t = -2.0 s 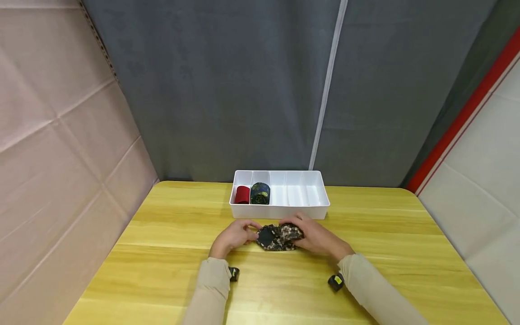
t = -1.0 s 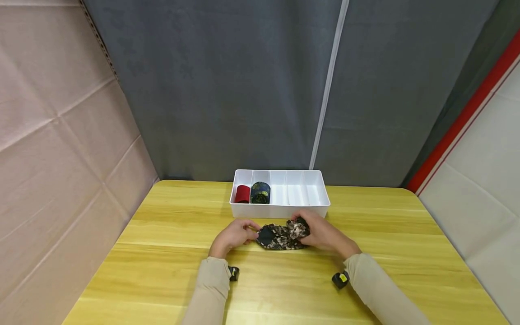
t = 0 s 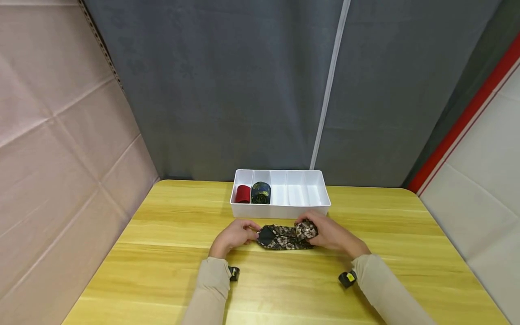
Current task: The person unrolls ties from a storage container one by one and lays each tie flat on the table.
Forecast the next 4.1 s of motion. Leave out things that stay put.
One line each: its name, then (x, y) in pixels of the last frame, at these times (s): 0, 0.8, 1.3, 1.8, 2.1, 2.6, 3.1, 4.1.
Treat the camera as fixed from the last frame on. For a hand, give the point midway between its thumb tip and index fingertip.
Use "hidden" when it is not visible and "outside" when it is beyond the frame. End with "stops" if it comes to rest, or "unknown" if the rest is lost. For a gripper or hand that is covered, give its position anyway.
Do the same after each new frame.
dark floral patterned tie: (288, 237) (290, 237) (292, 237) (294, 237) (295, 237) (297, 237) (298, 237) (302, 237)
right hand: (304, 233) (309, 234) (313, 233) (315, 233) (317, 234) (320, 234) (324, 235) (331, 234)

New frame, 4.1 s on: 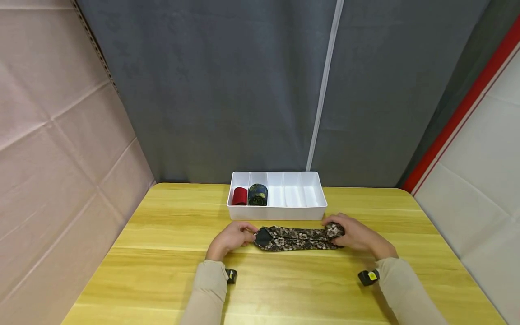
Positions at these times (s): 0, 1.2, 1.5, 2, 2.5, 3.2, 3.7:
dark floral patterned tie: (299, 238) (305, 239) (306, 239) (308, 238) (310, 239) (282, 232) (253, 229)
left hand: (256, 238) (256, 238) (256, 238) (256, 238) (255, 237) (218, 225) (185, 222)
right hand: (328, 234) (342, 237) (343, 238) (351, 239) (354, 236) (333, 230) (304, 229)

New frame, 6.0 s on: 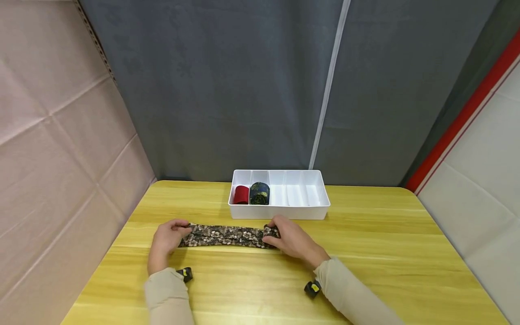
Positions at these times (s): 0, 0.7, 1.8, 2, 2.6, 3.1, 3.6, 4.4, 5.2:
dark floral patterned tie: (223, 236) (226, 235) (228, 235) (230, 236) (234, 235) (236, 235) (238, 235) (242, 236) (247, 235)
right hand: (265, 235) (267, 235) (274, 237) (278, 235) (283, 233) (288, 233) (297, 233) (303, 234) (314, 232)

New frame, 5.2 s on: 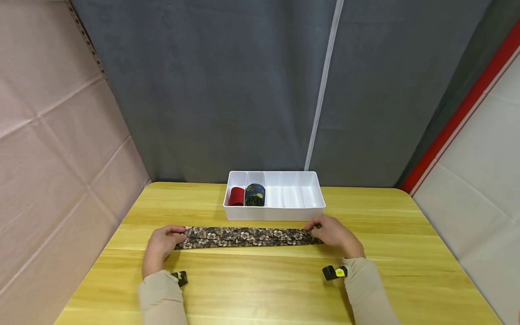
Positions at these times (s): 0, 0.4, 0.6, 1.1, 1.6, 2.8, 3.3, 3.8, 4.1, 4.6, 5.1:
dark floral patterned tie: (243, 237) (245, 237) (247, 236) (250, 236) (253, 236) (261, 236) (263, 236) (267, 236) (268, 236) (272, 236) (274, 236)
right hand: (310, 233) (313, 234) (318, 232) (323, 233) (326, 233) (343, 233) (348, 235) (355, 229) (358, 231) (366, 230) (372, 230)

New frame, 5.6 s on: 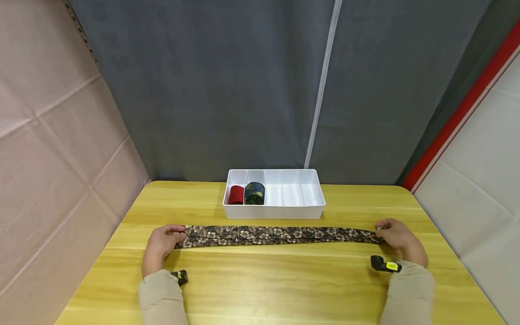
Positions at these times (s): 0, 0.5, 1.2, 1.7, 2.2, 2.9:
left hand: (182, 235) (182, 235) (182, 235) (182, 234) (184, 223) (211, 194)
right hand: (379, 230) (386, 230) (398, 232) (397, 237) (394, 232) (355, 195)

